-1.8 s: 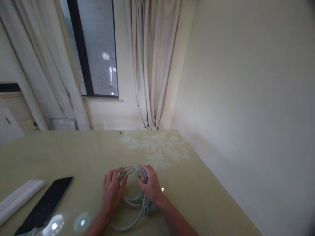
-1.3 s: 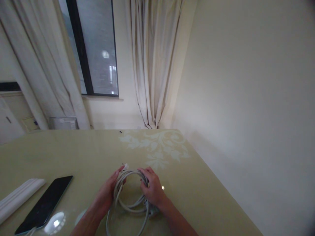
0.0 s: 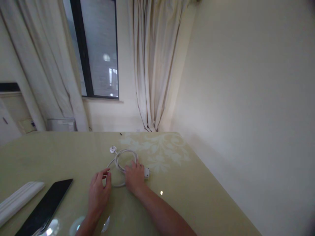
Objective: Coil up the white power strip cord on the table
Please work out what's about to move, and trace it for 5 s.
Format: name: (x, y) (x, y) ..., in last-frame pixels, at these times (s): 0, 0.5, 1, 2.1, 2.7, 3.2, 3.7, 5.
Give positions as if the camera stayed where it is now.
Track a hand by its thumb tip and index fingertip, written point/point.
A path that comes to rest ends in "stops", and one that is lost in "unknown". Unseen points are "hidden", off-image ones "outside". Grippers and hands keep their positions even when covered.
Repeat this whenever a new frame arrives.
white power strip with cord: (128, 168) (114, 170) (114, 170) (115, 169) (135, 180) (148, 185) (157, 178) (156, 189)
left hand: (111, 173)/(110, 171) (121, 178)/(119, 184) (148, 191)/(143, 199) (126, 181)/(123, 171) (150, 196)/(153, 184) (138, 168)/(134, 169) (151, 163)/(150, 166) (149, 162)/(149, 163)
right hand: (123, 172)/(124, 168) (143, 187)/(141, 185) (152, 195)/(158, 197) (149, 192)/(157, 198) (158, 180)/(158, 177) (156, 195)/(156, 179) (167, 165)/(165, 155) (151, 174)/(151, 169)

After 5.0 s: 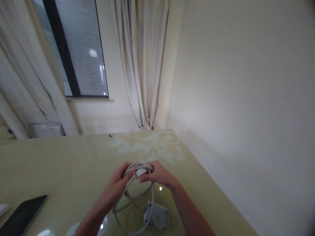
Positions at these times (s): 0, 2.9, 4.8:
white power strip with cord: (143, 200) (145, 189) (145, 180)
left hand: (136, 168)/(137, 169) (99, 194)/(95, 189) unknown
right hand: (138, 182)/(140, 175) (148, 157)/(150, 144) (141, 180)/(143, 178)

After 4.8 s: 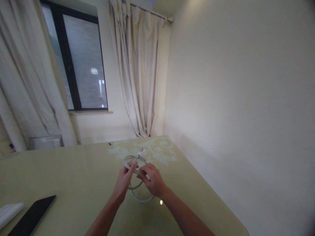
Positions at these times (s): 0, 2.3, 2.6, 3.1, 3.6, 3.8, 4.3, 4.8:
white power strip with cord: (140, 176) (147, 183) (144, 181) (144, 186) (133, 188) (134, 184) (136, 188) (132, 189)
right hand: (137, 176)/(139, 175) (151, 174)/(148, 166) (149, 185)/(146, 173) (140, 145)/(141, 148) (157, 142)/(154, 145) (166, 142)/(164, 145) (152, 148)/(151, 153) (154, 145)/(153, 153)

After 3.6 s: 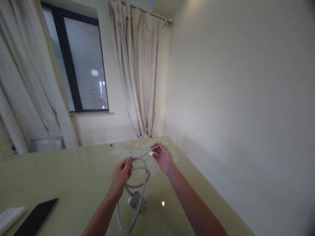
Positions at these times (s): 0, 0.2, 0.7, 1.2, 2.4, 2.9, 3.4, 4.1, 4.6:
white power strip with cord: (137, 190) (137, 185) (139, 190) (136, 191) (140, 182) (138, 174) (137, 179) (140, 180) (136, 177)
left hand: (133, 157)/(134, 164) (126, 155)/(127, 158) (139, 160)/(138, 170) (136, 160)/(134, 170) (145, 153)/(147, 157) (142, 153)/(141, 157) (139, 150)/(137, 153) (146, 158)/(142, 158) (130, 147)/(128, 150)
right hand: (160, 143)/(156, 146) (168, 143)/(166, 145) (154, 149)/(153, 154) (156, 146)/(156, 154) (153, 145)/(153, 147) (150, 147)/(151, 143) (145, 152)/(143, 152) (150, 149)/(151, 149) (140, 158)/(141, 157)

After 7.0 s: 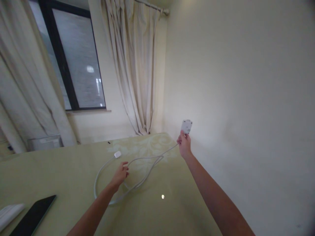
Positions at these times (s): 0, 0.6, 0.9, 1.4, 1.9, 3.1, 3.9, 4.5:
white power strip with cord: (150, 167) (143, 168) (137, 173) (138, 181) (144, 179) (136, 184) (148, 180) (146, 180)
right hand: (180, 131)/(180, 136) (174, 140)/(174, 147) (155, 154)/(155, 159) (158, 159)/(156, 172) (171, 156)/(169, 159) (139, 195)/(143, 185) (140, 209)/(147, 200) (137, 212)/(142, 205)

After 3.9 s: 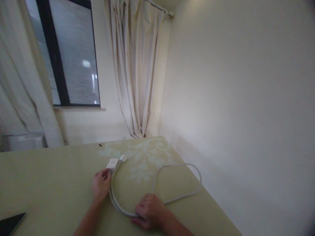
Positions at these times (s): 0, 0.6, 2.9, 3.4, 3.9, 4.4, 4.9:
white power strip with cord: (143, 190) (140, 192) (114, 181) (117, 169) (132, 176) (122, 184) (127, 175)
right hand: (131, 225)/(140, 214) (128, 232)/(135, 222) unknown

